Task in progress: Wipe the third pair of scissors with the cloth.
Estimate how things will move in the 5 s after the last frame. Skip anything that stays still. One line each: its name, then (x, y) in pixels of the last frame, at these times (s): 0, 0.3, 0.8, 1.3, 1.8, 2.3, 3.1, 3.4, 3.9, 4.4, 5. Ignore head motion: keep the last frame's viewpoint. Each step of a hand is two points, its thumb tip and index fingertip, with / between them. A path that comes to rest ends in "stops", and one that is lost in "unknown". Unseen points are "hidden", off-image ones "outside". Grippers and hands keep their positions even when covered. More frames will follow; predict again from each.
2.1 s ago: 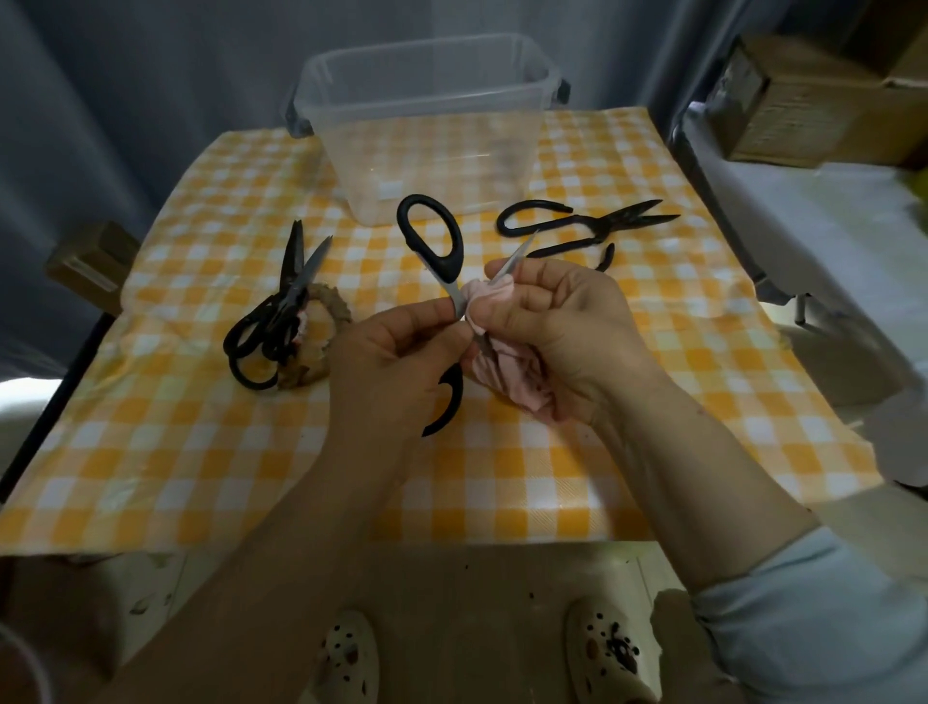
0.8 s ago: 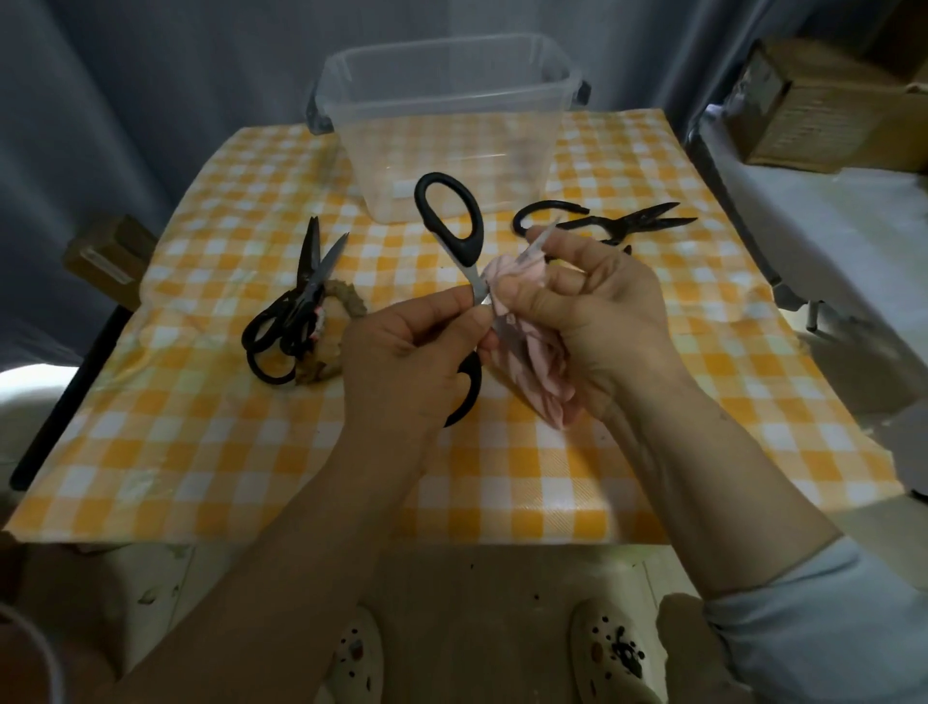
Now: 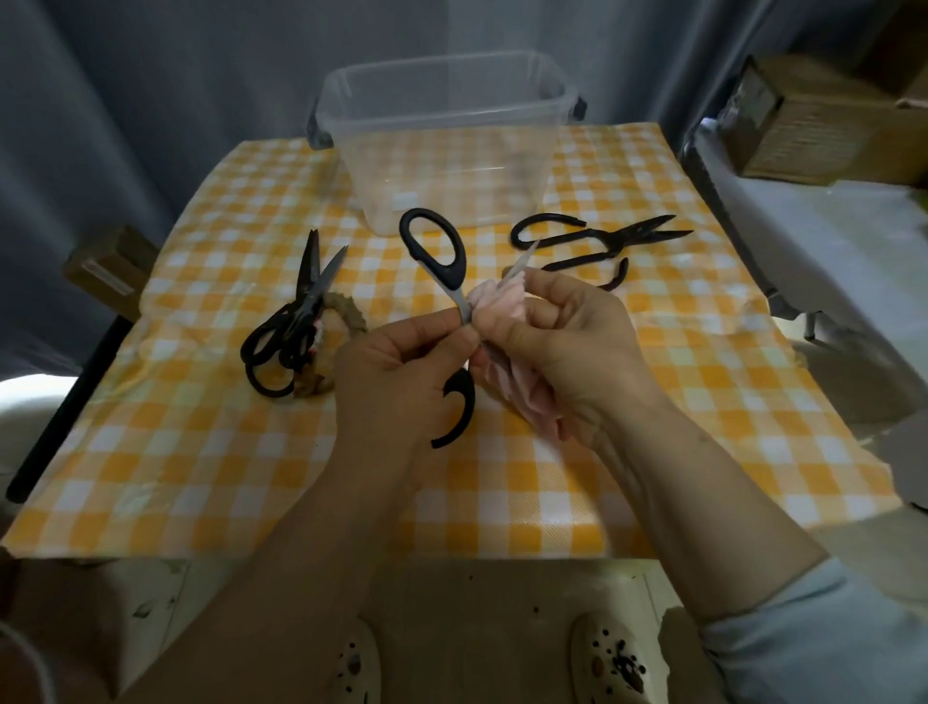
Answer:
black-handled scissors with silver blades: (468, 321) (487, 324) (488, 327) (470, 322) (491, 330) (494, 351) (469, 328) (477, 331) (474, 330) (482, 331) (480, 340)
pink cloth: (509, 357) (516, 354) (536, 361) (523, 362) (523, 348) (577, 327) (542, 356) (540, 369) (539, 364) (539, 357) (539, 357)
left hand: (478, 329)/(480, 311) (486, 331)/(490, 312) (492, 340)/(498, 316) (474, 336)/(477, 313) (487, 338)/(490, 314) (487, 359)/(492, 346) (462, 336)/(465, 313) (475, 342)/(485, 317) (474, 339)/(477, 317) (478, 341)/(487, 322) (478, 347)/(481, 329)
right hand: (477, 314)/(491, 275) (498, 289)/(500, 272) (481, 319)/(492, 289) (508, 311)/(483, 300) (510, 281)/(538, 252) (596, 252)/(606, 249) (507, 290)/(503, 298) (484, 319)/(499, 287) (485, 312)/(514, 270) (502, 296)/(526, 262) (506, 302)/(523, 279)

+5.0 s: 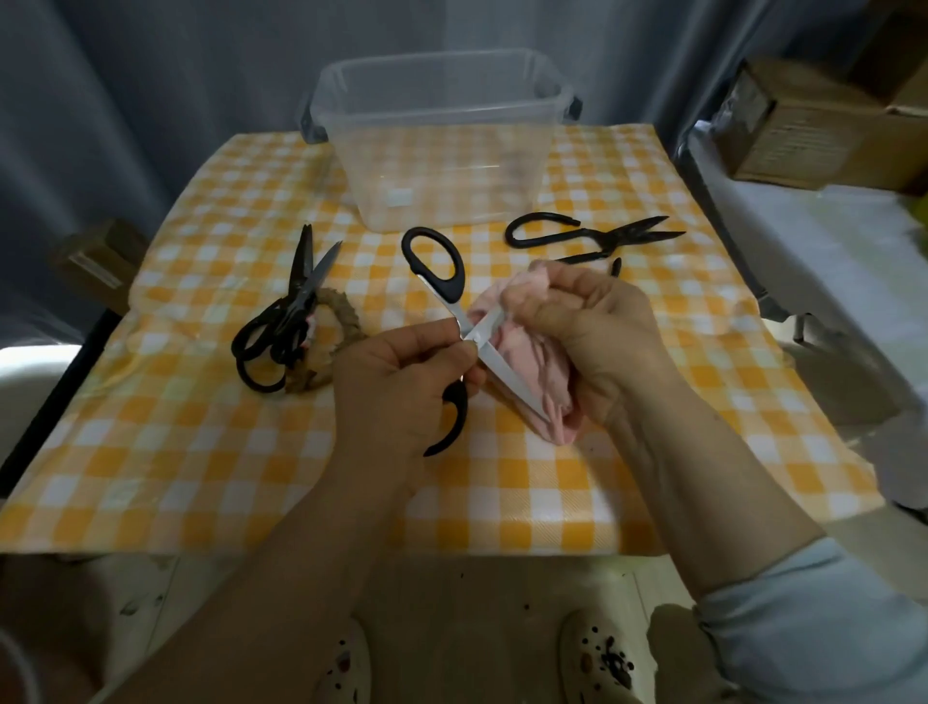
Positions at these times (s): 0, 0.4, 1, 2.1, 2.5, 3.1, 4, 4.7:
black-handled scissors with silver blades: (474, 337) (474, 336) (477, 347) (465, 326) (475, 336) (446, 318) (449, 316) (454, 319)
pink cloth: (532, 354) (531, 357) (567, 326) (524, 380) (554, 331) (501, 373) (518, 387) (536, 329)
left hand: (472, 344)/(475, 325) (473, 344)/(476, 326) (475, 352)/(476, 332) (462, 333)/(475, 314) (470, 342)/(470, 328) (446, 324)/(448, 305) (451, 324)/(451, 303) (450, 323)/(456, 307)
right hand: (500, 299)/(517, 276) (497, 305)/(513, 278) (581, 259)/(590, 247) (474, 325)/(492, 314) (557, 255)/(573, 252) (460, 331)/(469, 328) (472, 323)/(487, 327) (478, 300)/(476, 290)

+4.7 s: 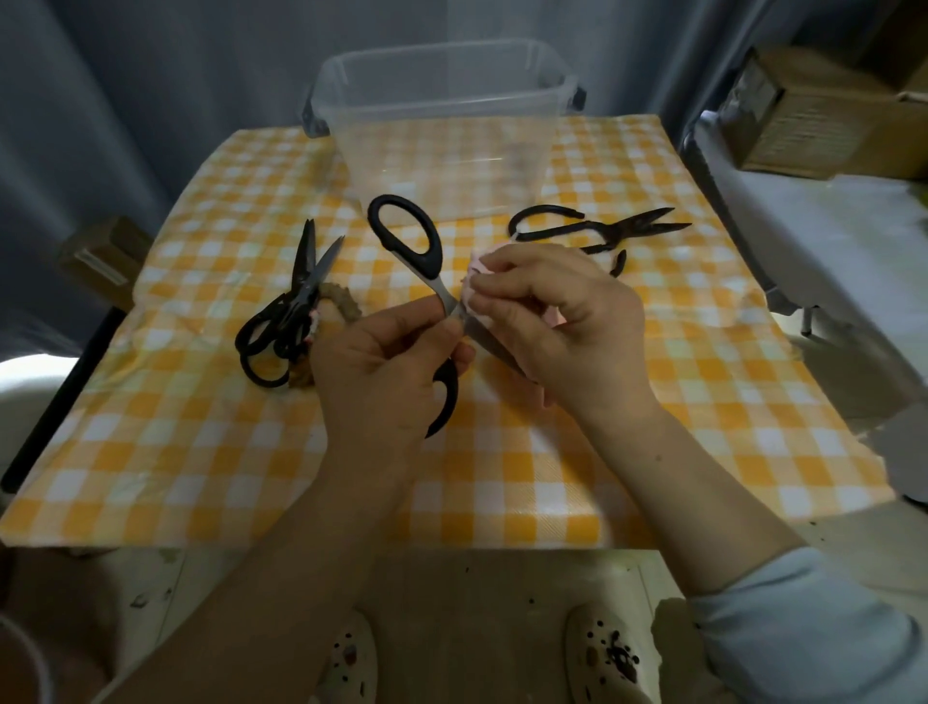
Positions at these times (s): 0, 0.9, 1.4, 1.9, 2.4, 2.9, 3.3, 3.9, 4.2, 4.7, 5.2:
black-handled scissors with silver blades: (457, 312) (467, 322) (442, 315) (449, 306) (470, 315) (474, 320) (470, 317) (483, 322) (481, 326) (490, 338) (467, 312)
pink cloth: (539, 322) (526, 339) (553, 321) (550, 297) (523, 307) (514, 311) (515, 313) (515, 316) (517, 316) (538, 315) (524, 332)
left hand: (453, 317)/(459, 300) (462, 328)/(466, 315) (437, 318)/(437, 303) (440, 311)/(443, 295) (460, 321)/(463, 300) (467, 327)/(468, 308) (464, 327)/(466, 306) (478, 329)/(481, 305) (474, 333)/(475, 311) (483, 344)/(489, 327) (457, 321)/(464, 300)
right hand: (481, 293)/(479, 283) (507, 281)/(501, 268) (558, 290)/(558, 267) (604, 276)/(594, 269) (519, 265)/(519, 253) (502, 265)/(535, 258) (506, 270)/(543, 280) (514, 266)/(497, 290) (512, 271)/(502, 290) (573, 242)/(563, 263) (512, 265)/(505, 267)

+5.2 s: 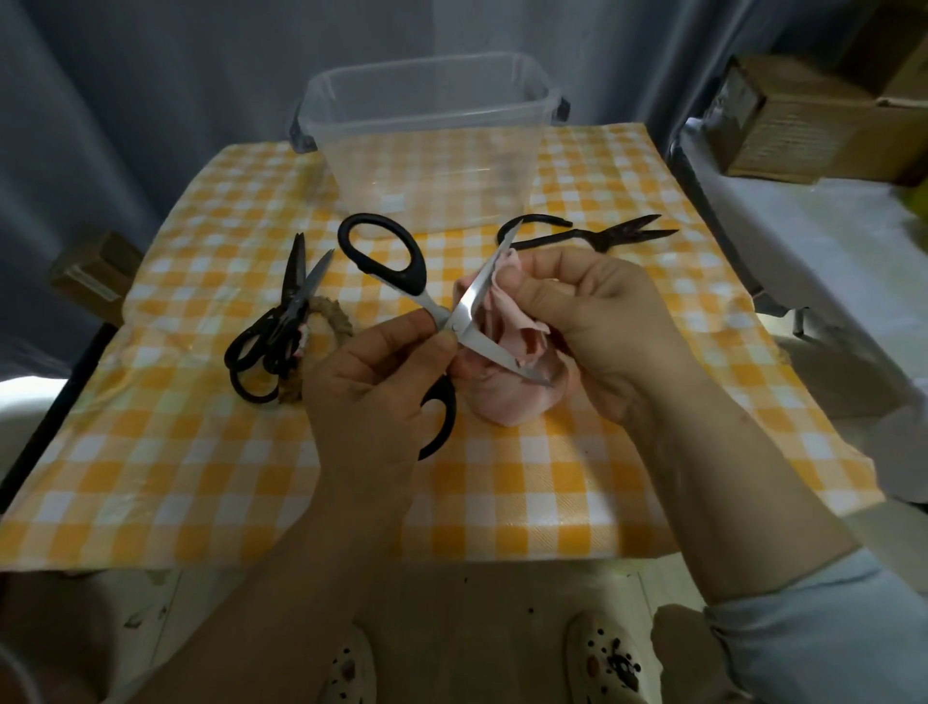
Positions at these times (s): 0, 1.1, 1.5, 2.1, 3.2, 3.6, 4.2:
black-handled scissors with silver blades: (454, 325) (469, 337) (468, 337) (474, 343) (439, 313) (443, 323) (412, 304)
pink cloth: (512, 343) (514, 357) (513, 361) (522, 360) (509, 363) (498, 389) (531, 347)
left hand: (444, 333)/(451, 313) (461, 342)/(462, 320) (461, 346)/(462, 322) (467, 348)/(465, 328) (435, 324)/(428, 302) (439, 329)/(435, 308) (414, 334)/(407, 295)
right hand: (498, 277)/(492, 279) (500, 284)/(488, 292) (491, 294)/(478, 308) (504, 284)/(500, 297) (492, 282)/(466, 307) (457, 333)/(454, 346) (546, 263)/(534, 269)

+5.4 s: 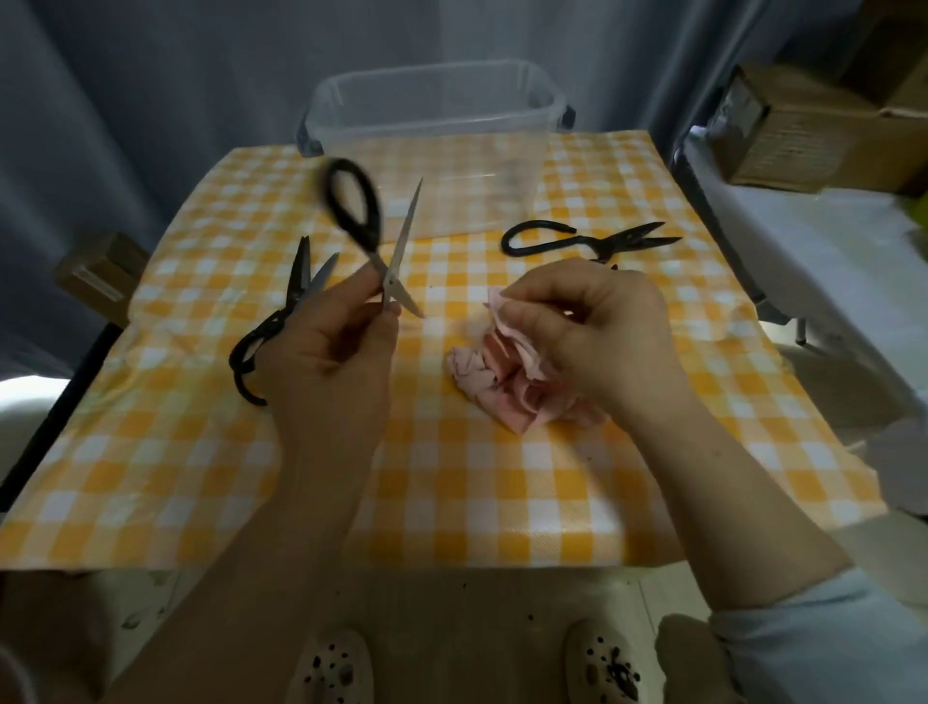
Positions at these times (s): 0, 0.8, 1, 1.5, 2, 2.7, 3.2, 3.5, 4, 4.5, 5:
black-handled scissors with silver blades: (390, 282) (427, 271) (415, 295) (443, 324) (450, 313) (406, 317) (448, 337) (454, 336) (470, 347) (461, 339) (458, 337)
pink cloth: (510, 372) (519, 383) (522, 389) (552, 384) (545, 397) (564, 357) (468, 334) (477, 336) (472, 321) (473, 332) (473, 334)
left hand: (393, 309)/(377, 247) (397, 304)/(413, 299) (416, 315)/(430, 314) (439, 342)/(447, 338) (425, 347)/(438, 325) (391, 311)/(408, 305) (439, 329)/(460, 331) (442, 327)/(466, 329) (465, 340)/(496, 338) (454, 338)/(481, 340) (446, 335)/(473, 336)
right hand: (503, 305)/(499, 300) (508, 310)/(494, 317) (500, 322)/(489, 328) (504, 318)/(498, 304) (478, 367)/(480, 346) (564, 282)/(565, 266) (467, 312)/(453, 326) (447, 350)/(454, 328) (466, 308)/(474, 325) (463, 322)/(478, 335) (458, 349)/(473, 340)

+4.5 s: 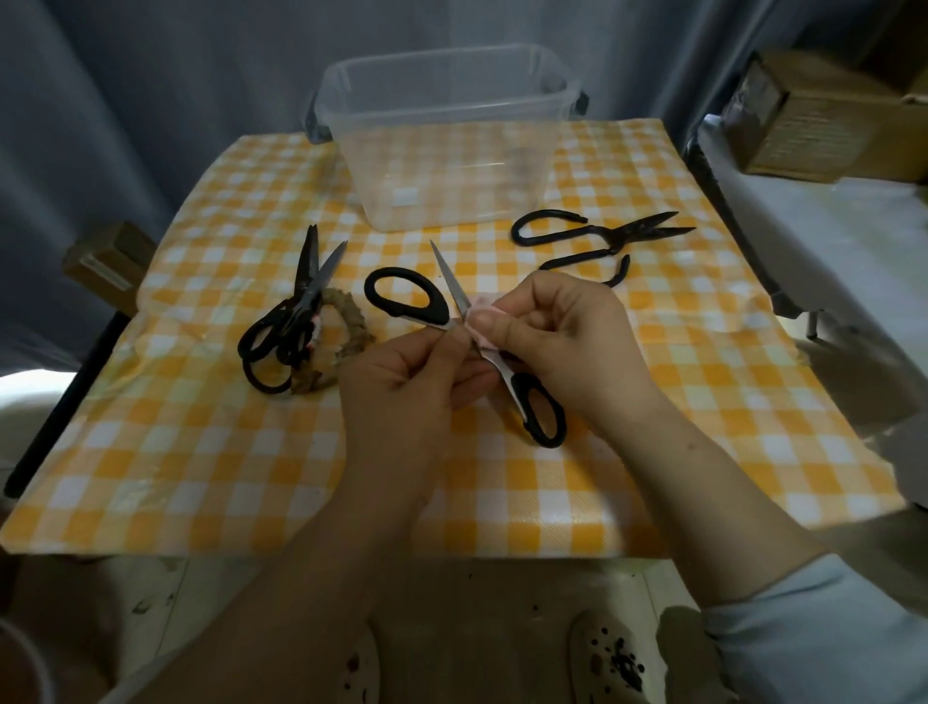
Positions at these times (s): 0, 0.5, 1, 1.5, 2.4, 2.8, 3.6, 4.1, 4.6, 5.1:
black-handled scissors with silver blades: (473, 328) (470, 327) (465, 321) (464, 327) (458, 326) (459, 313) (461, 322) (462, 321) (472, 323) (461, 318)
pink cloth: (484, 322) (484, 324) (490, 337) (485, 333) (518, 359) (505, 337) (501, 348) (491, 351) (499, 345) (500, 367)
left hand: (465, 328)/(493, 330) (457, 324)/(484, 325) (453, 318)/(480, 314) (457, 314)/(483, 318) (445, 305)/(464, 318) (485, 347)/(483, 294) (465, 331)/(476, 329) (468, 331)/(480, 335) (474, 332)/(483, 330) (464, 323)/(473, 318)
right hand: (474, 311)/(489, 325) (469, 339)/(485, 330) (473, 348)/(485, 331) (474, 314)/(485, 329) (482, 328)/(483, 332) (473, 321)/(486, 317) (481, 325)/(481, 318) (475, 312)/(477, 337) (490, 299)/(505, 329) (470, 304)/(487, 360)

